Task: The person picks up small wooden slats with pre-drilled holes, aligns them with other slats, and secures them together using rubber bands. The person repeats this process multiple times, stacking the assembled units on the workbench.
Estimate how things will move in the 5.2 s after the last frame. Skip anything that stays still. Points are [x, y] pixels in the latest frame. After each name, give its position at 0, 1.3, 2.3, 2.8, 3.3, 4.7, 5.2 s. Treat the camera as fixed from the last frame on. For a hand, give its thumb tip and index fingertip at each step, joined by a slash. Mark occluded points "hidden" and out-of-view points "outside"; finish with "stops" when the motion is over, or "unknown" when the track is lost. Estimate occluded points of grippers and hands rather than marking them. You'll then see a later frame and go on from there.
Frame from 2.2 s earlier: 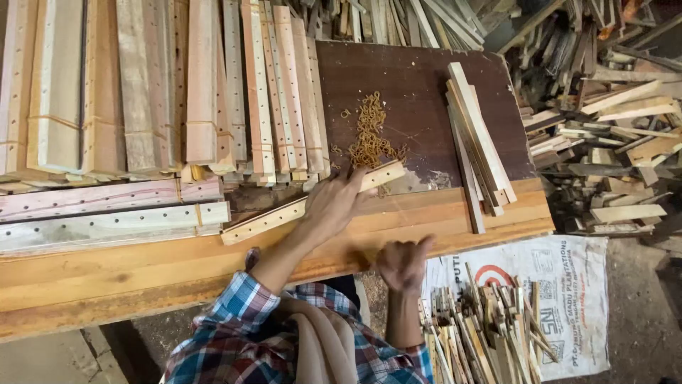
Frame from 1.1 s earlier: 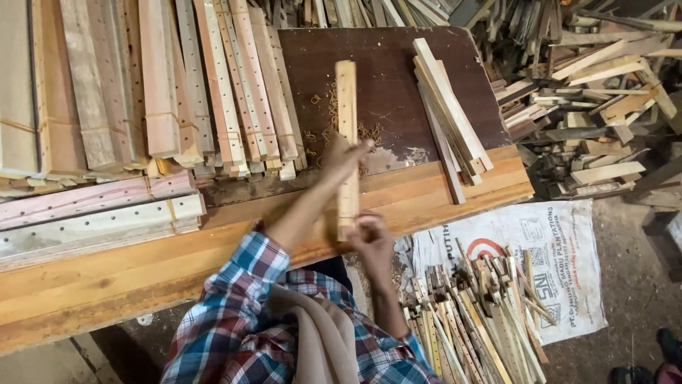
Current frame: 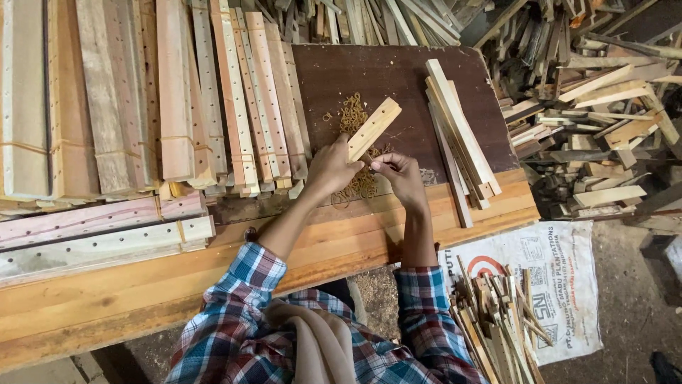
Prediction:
yellowish drilled slat bundle: [354, 147] [339, 202] [348, 225] [208, 71] [198, 64] [217, 119] [217, 119]
pale drilled slat bundle: [464, 128] [464, 128] [464, 128] [464, 128] [464, 128] [405, 168] [311, 227]
left hand: [364, 169]/[351, 144] [381, 199]/[372, 177] [376, 259]/[392, 254] [218, 105]/[232, 102] [230, 108]/[236, 68] [428, 164]/[413, 162] [326, 237]/[326, 228]
right hand: [368, 166]/[369, 164] [402, 200]/[394, 215] [408, 270]/[397, 240] [231, 140]/[236, 107] [226, 146]/[227, 92] [404, 227]/[409, 226] [408, 187]/[401, 170]

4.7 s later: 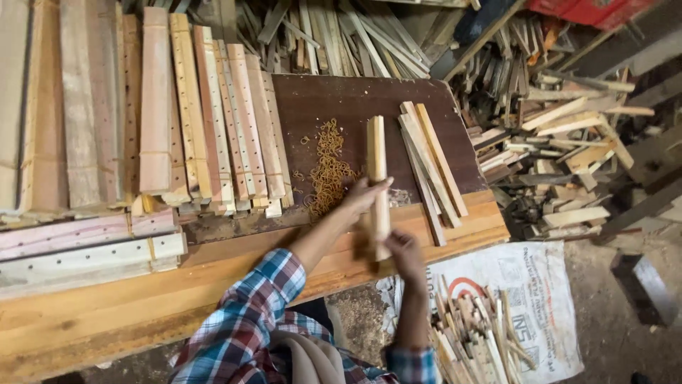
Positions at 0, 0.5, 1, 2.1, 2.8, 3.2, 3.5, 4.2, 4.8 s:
pale drilled slat bundle: [377, 187] [286, 245] [256, 255] [235, 266] [229, 267] [246, 275] [231, 293] [189, 304] [66, 185]
left hand: [398, 182]/[385, 181] [300, 254]/[300, 245] [281, 263]/[284, 242] [281, 265]/[270, 247] [277, 262]/[274, 233] [284, 273]/[290, 246] [262, 286]/[272, 256] [233, 294]/[245, 274] [97, 254]/outside
right hand: [376, 242]/[381, 241] [378, 203]/[372, 188] [336, 218]/[333, 208] [342, 203]/[344, 202] [303, 264]/[299, 282] [354, 240]/[339, 243] [295, 244]/[297, 237] [285, 296]/[276, 273] [159, 311]/[159, 287]

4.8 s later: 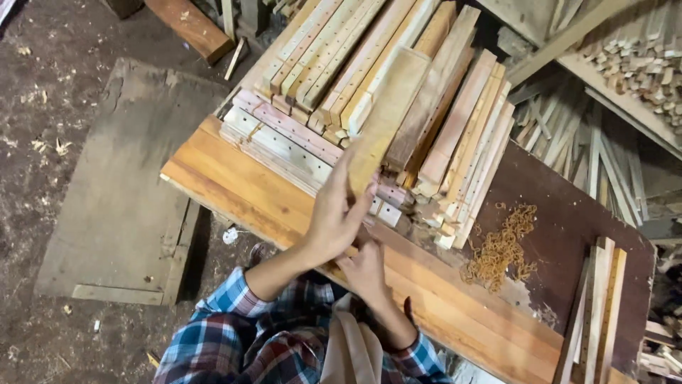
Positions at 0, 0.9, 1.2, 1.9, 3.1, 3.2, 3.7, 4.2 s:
pale drilled slat bundle: [378, 133] [401, 226] [386, 219] [355, 219] [353, 183] [354, 187] [346, 199] [344, 189]
left hand: [380, 192]/[354, 140] [373, 250]/[385, 196] [332, 227]/[338, 194] [412, 243]/[419, 223] [389, 198]/[396, 212] [389, 195]/[438, 184] [395, 219]/[392, 210] [387, 208]/[409, 176]
right hand: [333, 245]/[341, 229] [508, 262]/[506, 252] [492, 239]/[489, 231] [468, 236]/[464, 228] [500, 246]/[499, 246] [485, 241]/[483, 237] [409, 206]/[418, 193] [398, 224]/[402, 207]

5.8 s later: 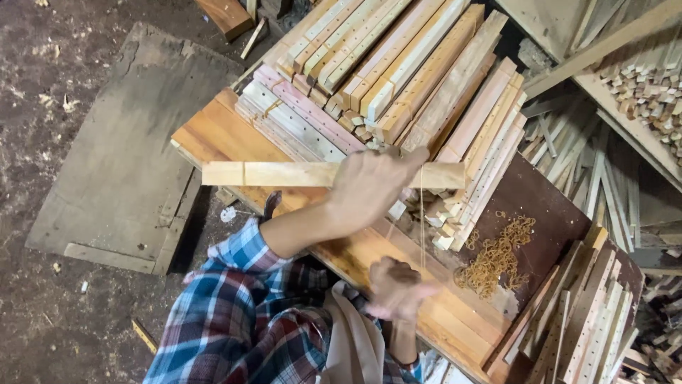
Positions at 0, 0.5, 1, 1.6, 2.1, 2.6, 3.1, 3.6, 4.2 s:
pale drilled slat bundle: [335, 175] [341, 194] [341, 170] [362, 107] [392, 137] [392, 147] [498, 100] [467, 107] [468, 103]
left hand: [385, 165]/[415, 154] [396, 225]/[413, 226] [393, 211]/[403, 211] [385, 191]/[379, 143] [396, 204]/[390, 162] [396, 197]/[406, 173] [484, 139]/[481, 129] [468, 115]/[473, 109] [482, 117]/[472, 97]
right hand: [390, 278]/[390, 274] [446, 251]/[449, 223] [411, 248]/[426, 220] [374, 236]/[387, 217] [363, 236]/[369, 221] [384, 236]/[391, 215] [480, 143]/[502, 115] [459, 135]/[467, 116] [464, 117]/[477, 110]

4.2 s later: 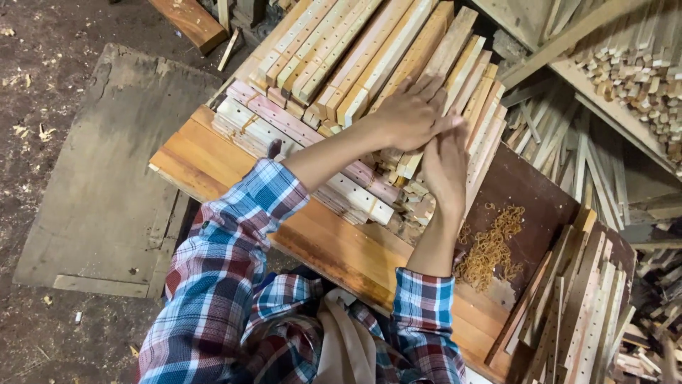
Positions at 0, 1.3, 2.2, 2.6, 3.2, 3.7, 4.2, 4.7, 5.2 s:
pale drilled slat bundle: [441, 107] [438, 132] stops
pinkish wooden slat: hidden hidden hidden hidden [631, 241] [478, 234] [413, 262] [428, 264] [467, 263]
left hand: [457, 120]/[446, 99] [408, 250]/[411, 244] [487, 292]/[488, 288] [537, 301]/[524, 294] [579, 299]/[563, 263] [447, 259]/[445, 259] [401, 282]/[412, 265] [430, 285]/[412, 276] [467, 280]/[464, 263]
right hand: [438, 122]/[453, 111] [438, 246]/[432, 241] [512, 313]/[516, 309] [551, 313]/[555, 317] [553, 304]/[580, 310] [474, 268]/[482, 255] [471, 255]/[483, 248] [460, 265]/[475, 253] [503, 258]/[510, 263]

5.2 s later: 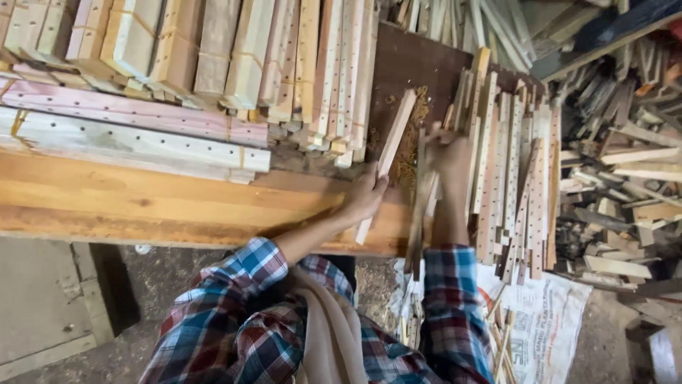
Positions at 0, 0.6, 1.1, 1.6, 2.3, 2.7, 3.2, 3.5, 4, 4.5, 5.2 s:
pinkish wooden slat: [386, 165] [447, 144] [449, 151] stops
dark and light drilled slat bundle: [424, 197] [468, 205] [395, 167] [317, 190] [313, 193] [316, 181] [295, 196] [281, 197] [261, 210] [269, 232] [336, 134]
left hand: [390, 182]/[384, 166] [458, 177]/[450, 158] [406, 164]/[411, 156] [354, 182]/[358, 172] [364, 192]/[355, 180] [362, 181]/[356, 158] [331, 198]/[333, 182] [329, 197]/[322, 183] [316, 194]/[311, 191] [331, 233]/[321, 240] [360, 211]/[358, 183]
right hand: [424, 144]/[433, 145] [492, 156]/[499, 151] [441, 132]/[486, 101] [386, 163]/[408, 143] [393, 105]/[397, 98] [373, 167]/[374, 161] [389, 183]/[380, 194] [373, 188]/[374, 173] [353, 233]/[343, 252] [357, 215]/[357, 202] [371, 215]/[371, 192]

